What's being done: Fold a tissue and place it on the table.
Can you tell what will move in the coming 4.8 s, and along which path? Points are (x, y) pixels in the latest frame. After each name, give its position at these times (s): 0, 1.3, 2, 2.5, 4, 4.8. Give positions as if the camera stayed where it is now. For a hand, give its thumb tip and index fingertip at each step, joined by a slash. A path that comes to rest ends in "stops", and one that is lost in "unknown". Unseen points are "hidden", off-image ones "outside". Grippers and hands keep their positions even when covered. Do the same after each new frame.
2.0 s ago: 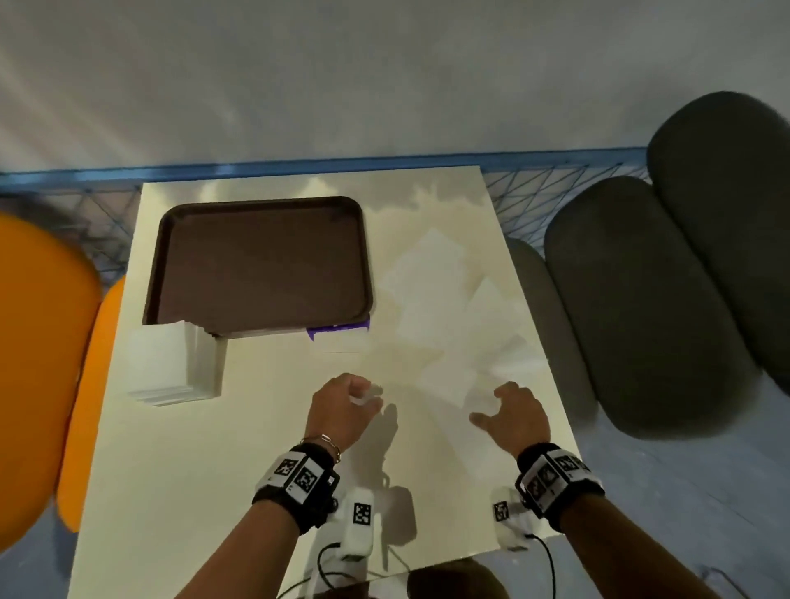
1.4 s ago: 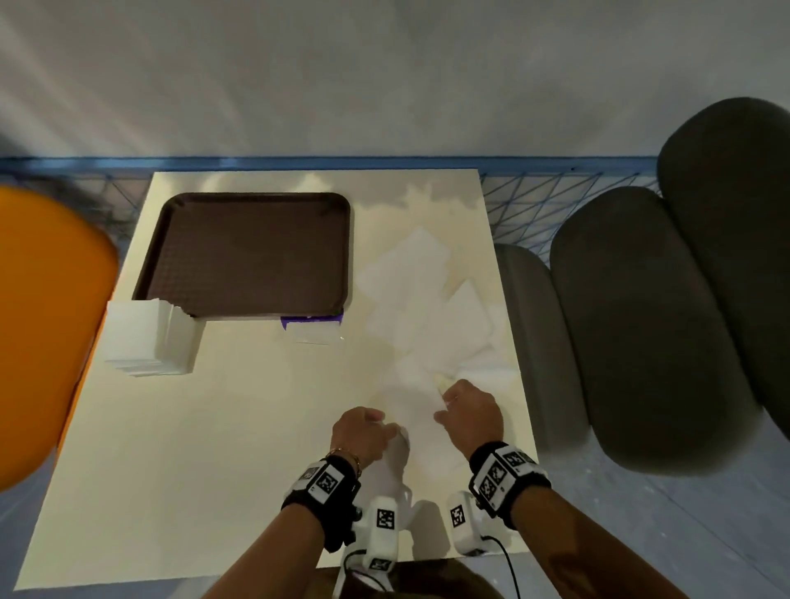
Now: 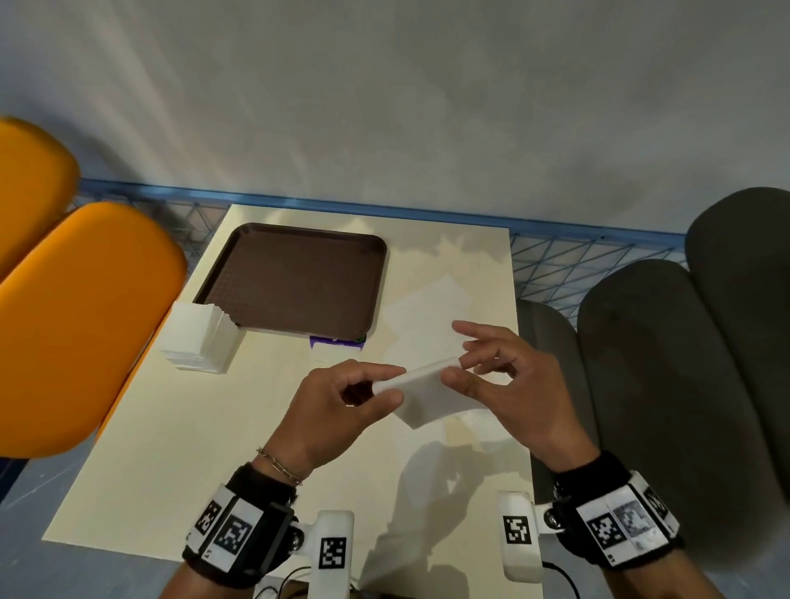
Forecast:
white paper tissue: (426, 392) (403, 397) (440, 411) (425, 420) (272, 399) (137, 386)
left hand: (398, 395)/(403, 371) (393, 366)/(392, 341) (396, 387)/(395, 375) (378, 385)/(369, 380) (250, 372)/(267, 367) (143, 366)/(141, 370)
right hand: (451, 374)/(461, 368) (443, 386)/(451, 380) (457, 369)/(463, 362) (455, 367)/(458, 356) (312, 354)/(326, 337) (162, 366)/(171, 363)

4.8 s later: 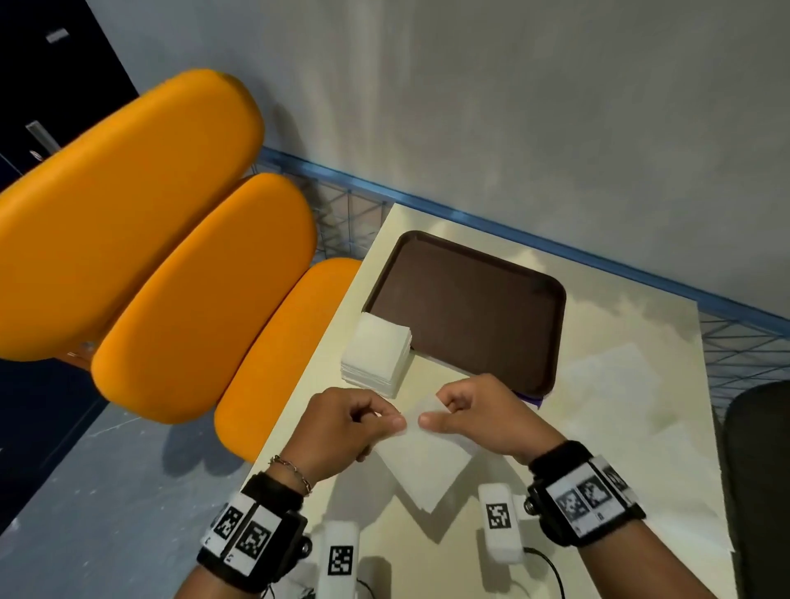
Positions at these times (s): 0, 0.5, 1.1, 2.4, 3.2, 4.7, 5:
white paper tissue: (426, 455) (374, 369) (376, 345) stops
white paper tissue: hidden hidden hidden (597, 537) (662, 561) outside outside
left hand: (399, 414)/(396, 418) (349, 368)/(345, 370) (351, 351)/(346, 349) (580, 515)/(566, 505) (664, 513)/(644, 522) outside/(713, 593) outside
right hand: (418, 419)/(440, 423) (389, 356)/(393, 355) (395, 335)/(403, 334) (604, 556)/(633, 535) (716, 582)/(700, 557) outside outside

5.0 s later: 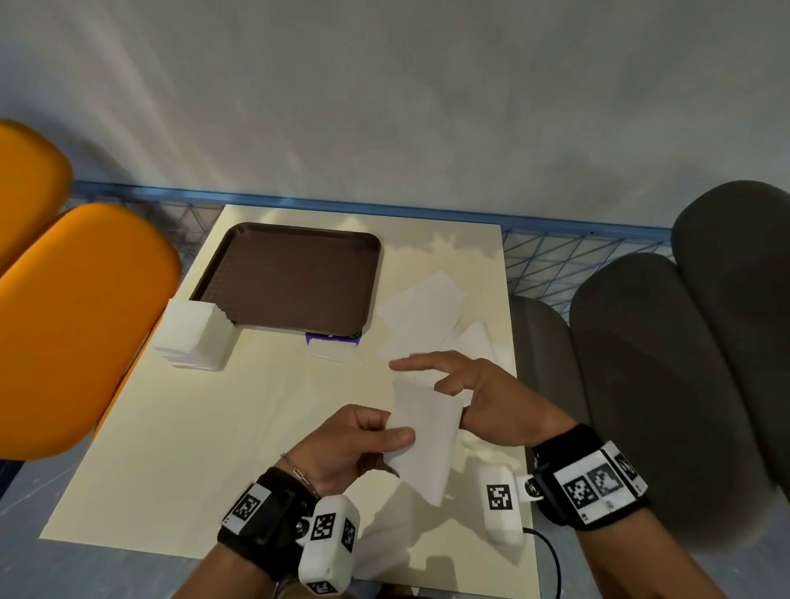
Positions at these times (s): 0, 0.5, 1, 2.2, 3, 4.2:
white paper tissue: (423, 436) (419, 389) (377, 353) (286, 336) (314, 344) (209, 357)
left hand: (412, 435)/(416, 438) (405, 394)/(389, 394) (341, 343)/(340, 342) (243, 310)/(245, 288) (269, 317)/(267, 293) (169, 324)/(176, 325)
right hand: (423, 416)/(414, 410) (431, 362)/(435, 363) (387, 327)/(394, 324) (311, 301)/(305, 293) (334, 301)/(332, 292) (216, 376)/(226, 348)

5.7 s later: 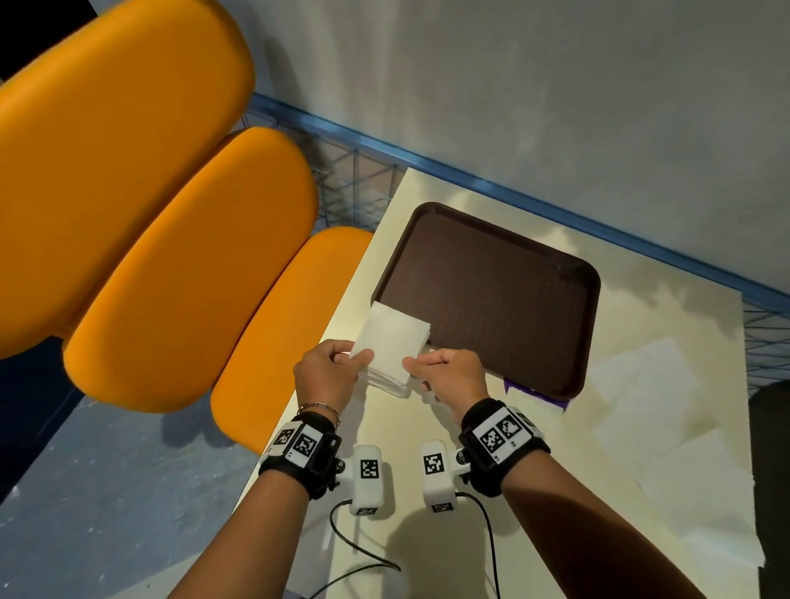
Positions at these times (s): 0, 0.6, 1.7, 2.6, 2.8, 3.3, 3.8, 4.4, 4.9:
white paper tissue: hidden hidden (700, 581) outside outside outside outside outside (602, 519)
left hand: (369, 348)/(353, 347) (390, 366)/(377, 371) (671, 547)/(642, 564) outside outside outside outside/(780, 597) outside (628, 575)/(595, 534)
right hand: (406, 359)/(416, 362) (515, 409)/(532, 408) (708, 562)/(699, 565) outside outside outside outside outside (630, 504)/(619, 505)

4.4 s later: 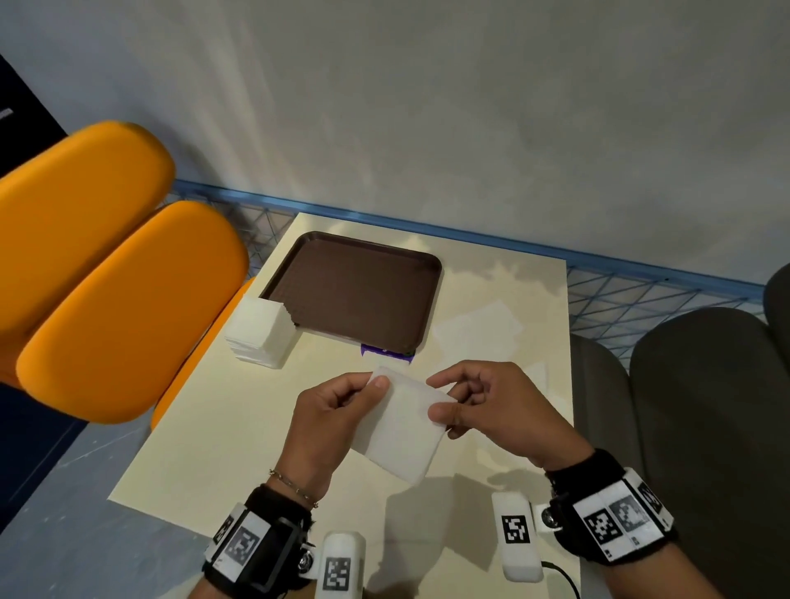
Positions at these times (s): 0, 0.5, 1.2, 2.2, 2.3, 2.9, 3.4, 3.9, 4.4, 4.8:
white paper tissue: (402, 424) (329, 374) (233, 332) (257, 319) stops
white paper tissue: (533, 377) (533, 377) (533, 377) (533, 377) (533, 377) (533, 377) (523, 384) (507, 391) (448, 438) (425, 458)
left hand: (379, 380)/(386, 385) (344, 407)/(341, 395) (212, 318)/(220, 332) (235, 325)/(232, 326) (237, 325)/(232, 327) (246, 319)/(230, 318) (361, 369)/(354, 359) (491, 409)/(477, 367) (435, 415)/(436, 405) (399, 429)/(397, 428)
right hand: (429, 410)/(430, 388) (351, 363)/(352, 370) (249, 348)/(255, 349) (260, 338)/(275, 338) (261, 337)/(276, 336) (409, 367)/(432, 367) (513, 389)/(553, 380) (501, 386)/(499, 374) (475, 402)/(481, 391) (445, 409)/(446, 403)

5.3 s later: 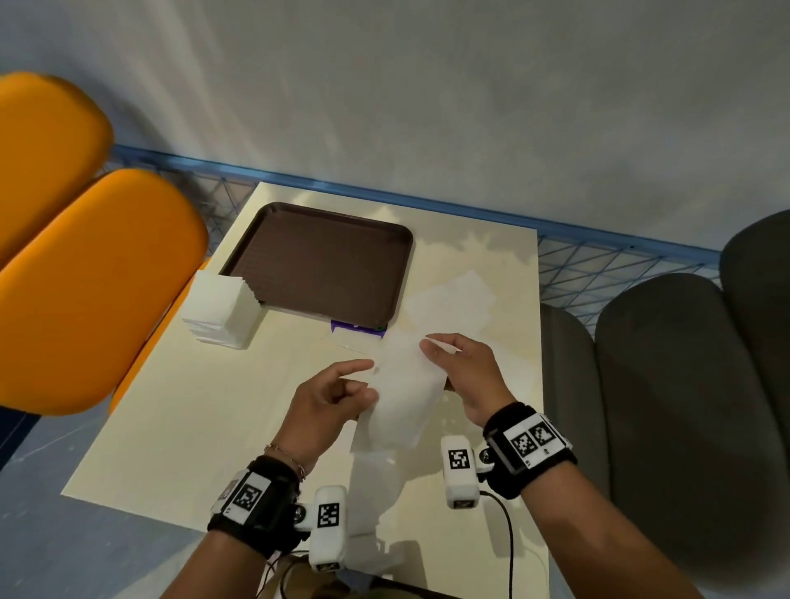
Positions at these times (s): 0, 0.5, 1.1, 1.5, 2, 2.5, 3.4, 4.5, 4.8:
white paper tissue: (401, 393) (388, 382) (357, 353) (312, 322) (272, 324) (263, 321) (247, 318) (251, 324) (249, 331)
left hand: (371, 391)/(371, 365) (366, 386)/(362, 358) (340, 361)/(330, 317) (283, 325)/(277, 293) (263, 319)/(272, 312) (245, 306)/(255, 293) (225, 288)/(237, 268) (225, 293)/(245, 306) (220, 297)/(237, 316)
right hand: (423, 339)/(424, 339) (398, 392)/(398, 354) (351, 361)/(363, 349) (318, 326)/(326, 326) (286, 324)/(294, 277) (274, 309)/(290, 309) (269, 293)/(279, 292) (275, 296)/(281, 278) (291, 293)/(306, 274)

